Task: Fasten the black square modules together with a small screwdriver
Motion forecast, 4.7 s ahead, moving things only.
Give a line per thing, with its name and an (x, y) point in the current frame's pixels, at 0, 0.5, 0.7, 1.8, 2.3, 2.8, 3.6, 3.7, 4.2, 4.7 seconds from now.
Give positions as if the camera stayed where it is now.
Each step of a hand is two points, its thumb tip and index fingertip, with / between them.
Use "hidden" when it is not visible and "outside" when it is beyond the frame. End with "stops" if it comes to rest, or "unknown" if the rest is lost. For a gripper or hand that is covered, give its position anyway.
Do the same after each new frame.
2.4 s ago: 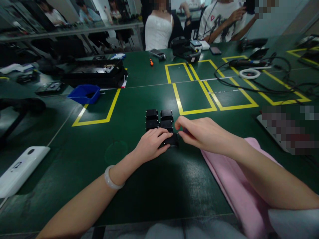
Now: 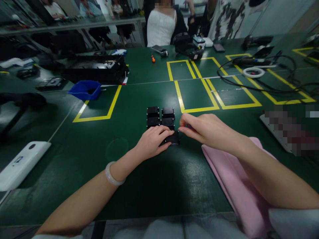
small screwdriver: (186, 126) (186, 126) (185, 125) (186, 126) (186, 125) (186, 123) (186, 119) (186, 119) (186, 120) (185, 123)
right hand: (181, 129)/(184, 127) (181, 129)/(183, 128) (183, 129)/(181, 126) (183, 129)/(182, 127) (182, 129)/(184, 128) (181, 127)/(184, 125) (179, 123)/(183, 121) (179, 122)/(183, 121) (181, 123)/(181, 121) (178, 124)/(181, 121)

